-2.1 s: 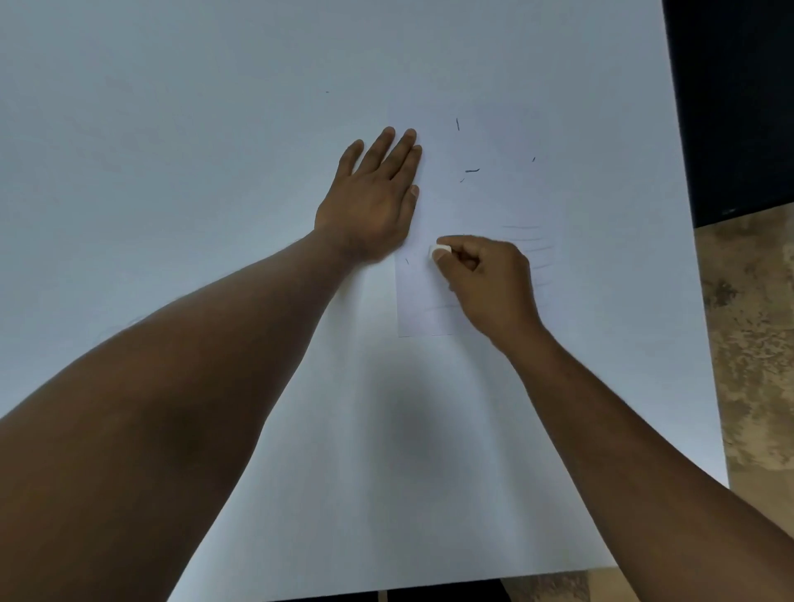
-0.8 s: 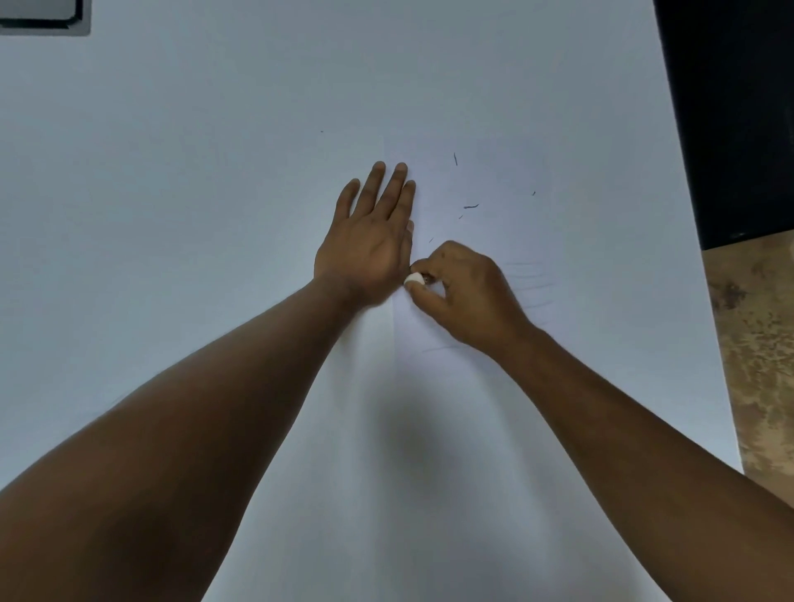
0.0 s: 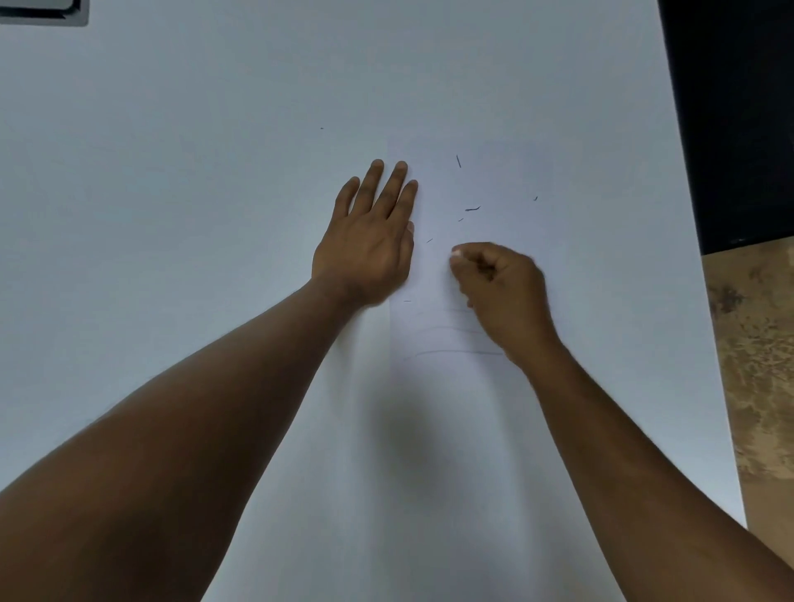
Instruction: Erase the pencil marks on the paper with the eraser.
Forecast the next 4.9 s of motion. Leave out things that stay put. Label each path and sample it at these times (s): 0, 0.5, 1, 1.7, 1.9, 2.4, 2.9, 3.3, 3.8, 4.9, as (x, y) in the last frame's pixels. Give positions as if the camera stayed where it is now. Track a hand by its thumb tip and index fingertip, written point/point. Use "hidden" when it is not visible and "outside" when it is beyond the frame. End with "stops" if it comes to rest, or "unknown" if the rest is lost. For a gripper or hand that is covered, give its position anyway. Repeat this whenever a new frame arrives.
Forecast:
small white eraser: (455, 253) (535, 257) (507, 254) (430, 348) (418, 351) (422, 334) (429, 276) (438, 258) (456, 220) (421, 244)
left hand: (405, 223)/(405, 181) (411, 226)/(406, 181) (413, 224)/(407, 181) (440, 367)/(406, 283) (437, 366)/(405, 285) (440, 367)/(402, 282) stops
right hand: (455, 256)/(450, 254) (534, 259)/(537, 250) (514, 261)/(501, 257) (431, 350)/(426, 338) (425, 346)/(423, 348) (432, 333)/(434, 336) (439, 280)/(441, 284) (448, 257)/(448, 266) (465, 219)/(469, 231) (434, 243)/(427, 245)

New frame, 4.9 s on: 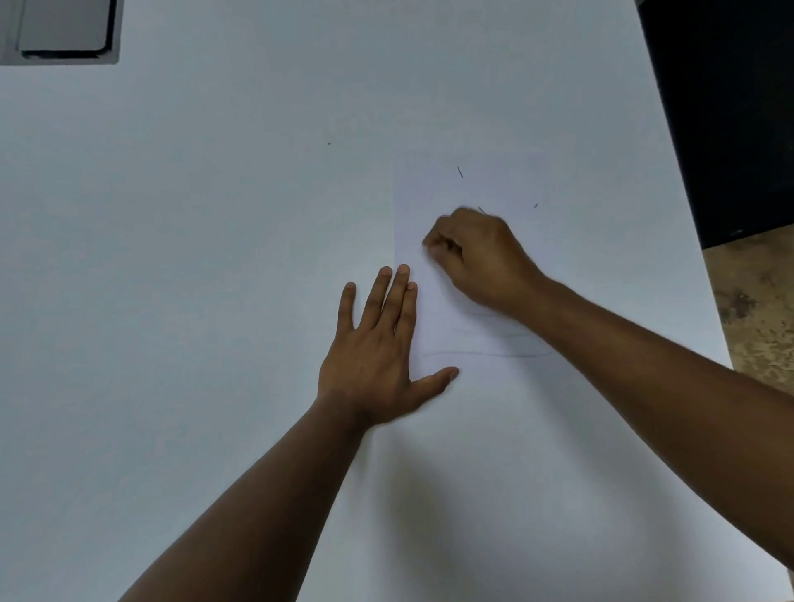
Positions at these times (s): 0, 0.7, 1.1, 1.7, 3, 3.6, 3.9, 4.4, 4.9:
small white eraser: (427, 246) (419, 264) (459, 262) (432, 310) (401, 286) (383, 297) (443, 236) (465, 231) (458, 228)
sheet of paper with pencil marks: (478, 263) (478, 263) (478, 263) (505, 293) (506, 291) (506, 291) (506, 291) (506, 291) (528, 281)
left hand: (452, 360)/(408, 280) (452, 361)/(408, 281) (444, 348)/(406, 274) (409, 342)/(355, 292) (420, 350)/(368, 296) stops
right hand: (439, 244)/(432, 247) (431, 267)/(430, 274) (458, 262)/(451, 245) (433, 310)/(426, 300) (398, 283)/(402, 283) (377, 295)/(383, 294) (443, 231)/(450, 237) (465, 227)/(471, 232) (461, 224)/(465, 230)

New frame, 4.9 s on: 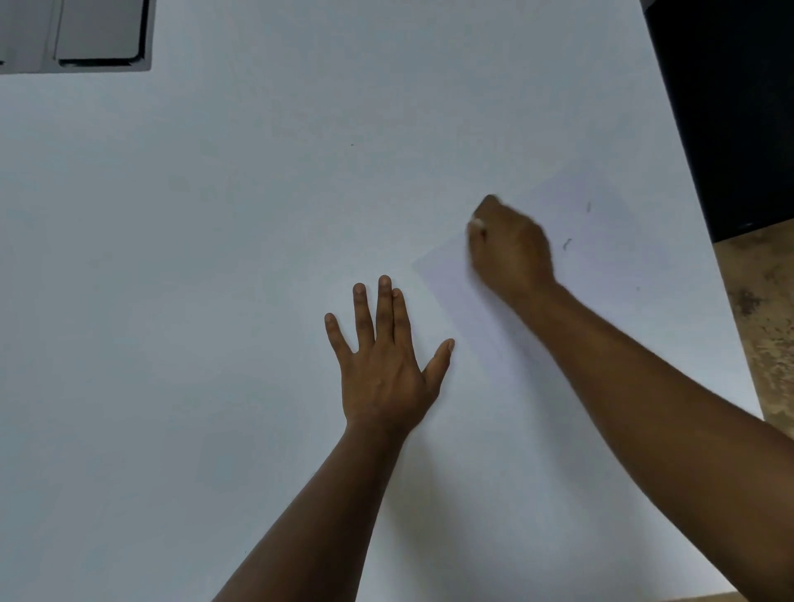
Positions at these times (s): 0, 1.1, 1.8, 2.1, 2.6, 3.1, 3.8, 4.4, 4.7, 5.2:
small white eraser: (478, 223) (466, 242) (422, 253) (469, 208) (446, 213) (418, 292) (429, 228) (456, 346) (491, 319) (464, 310)
sheet of paper with pencil marks: (546, 273) (502, 278) (502, 278) (502, 278) (502, 278) (502, 278) (502, 278) (489, 286) (480, 265) (480, 261)
left hand: (445, 339)/(391, 290) (436, 339)/(389, 291) (435, 338)/(388, 292) (436, 339)/(387, 291) (434, 338)/(388, 292) (396, 334)/(353, 291) (409, 344)/(368, 299) (399, 278)/(388, 232) (409, 288)/(409, 248) (426, 258)/(407, 234)
right hand: (480, 219)/(484, 225) (469, 239)/(471, 247) (422, 253)/(427, 255) (469, 207)/(470, 210) (451, 214)/(456, 223) (415, 292)/(415, 287) (432, 228)/(435, 231) (452, 350)/(442, 346) (490, 317)/(477, 323) (461, 312)/(458, 303)

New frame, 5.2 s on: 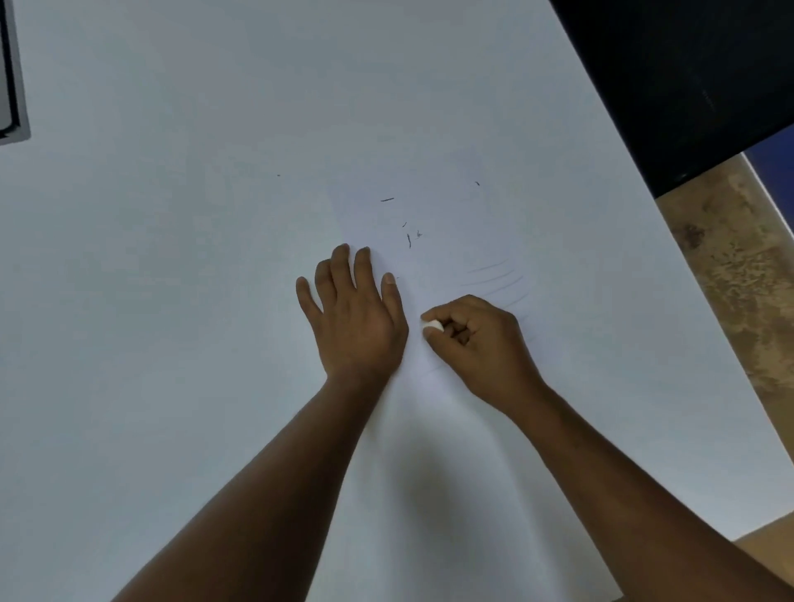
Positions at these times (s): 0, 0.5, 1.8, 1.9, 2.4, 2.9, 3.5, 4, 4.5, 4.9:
small white eraser: (433, 325) hidden hidden hidden (460, 250) hidden hidden hidden hidden hidden
right hand: (430, 328)/(425, 319) (418, 312)/(422, 310) (504, 244)/(502, 249) (499, 239)/(500, 249) (467, 249)/(469, 258) (471, 204)/(474, 214) (477, 234)/(478, 242) (504, 242)/(504, 249) (520, 238)/(518, 243) (507, 258)/(504, 250)

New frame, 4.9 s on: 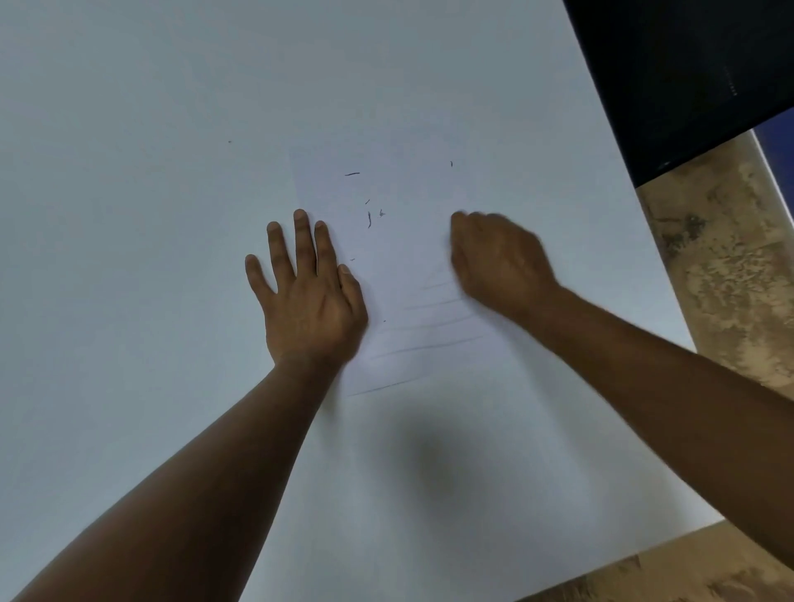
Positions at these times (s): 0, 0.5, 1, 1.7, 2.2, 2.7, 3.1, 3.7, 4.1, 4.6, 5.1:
small white eraser: hidden hidden hidden hidden hidden (461, 276) (459, 293) (377, 302) (345, 283) (339, 297) (311, 312)
sheet of paper with pencil marks: (396, 251) (396, 251) (396, 251) (396, 251) (396, 251) (394, 262) (423, 256) (420, 261) (412, 261) stops
left hand: (338, 269)/(311, 222) (338, 267)/(309, 225) (340, 267)/(311, 224) (339, 268)/(312, 226) (338, 268)/(313, 226) (342, 269)/(313, 225) (320, 265)/(299, 223) (311, 324)/(290, 279) (311, 321)/(287, 277) (311, 322)/(288, 278) (294, 325)/(283, 279)
right hand: (468, 244)/(465, 235) (439, 281)/(433, 273) (426, 298)/(423, 299) (500, 255)/(504, 261) (503, 262)/(504, 272) (458, 281)/(457, 278) (446, 294)/(451, 281) (378, 305)/(363, 292) (346, 280)/(353, 289) (343, 298)/(353, 304) (310, 314)/(302, 309)

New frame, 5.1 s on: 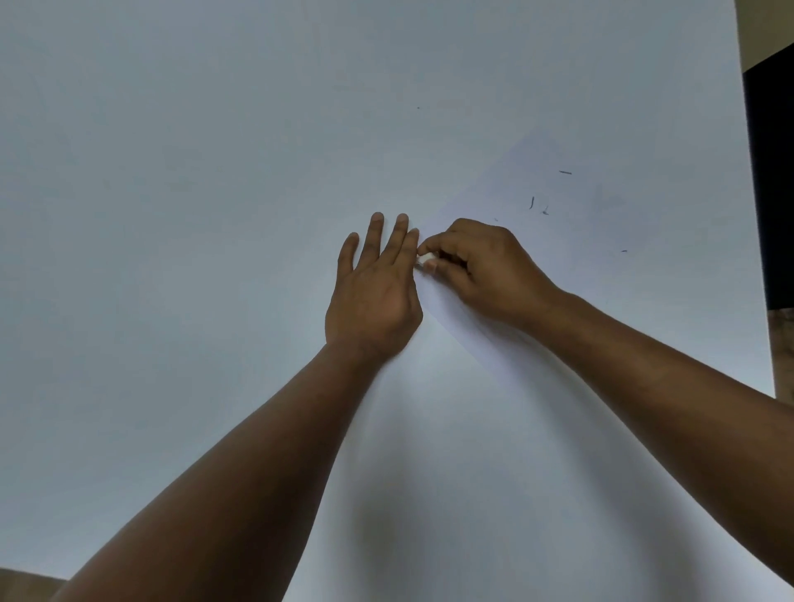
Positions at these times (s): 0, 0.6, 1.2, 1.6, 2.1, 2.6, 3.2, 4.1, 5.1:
small white eraser: (426, 261) (445, 294) (499, 342) (475, 331) (490, 323) (514, 354) (420, 265) (467, 303) (440, 266)
left hand: (406, 264)/(409, 227) (400, 274)/(406, 228) (399, 276)/(407, 231) (421, 274)/(407, 232) (415, 274)/(405, 233) (417, 272)/(407, 228) (403, 268)/(399, 217) (415, 276)/(409, 227) (477, 315)/(423, 223)
right hand: (427, 260)/(418, 255) (456, 287)/(457, 290) (499, 341)/(490, 342) (486, 328)/(473, 320) (490, 322)/(481, 320) (519, 354)/(510, 356) (434, 262)/(439, 265) (469, 294)/(484, 309) (452, 270)/(462, 272)

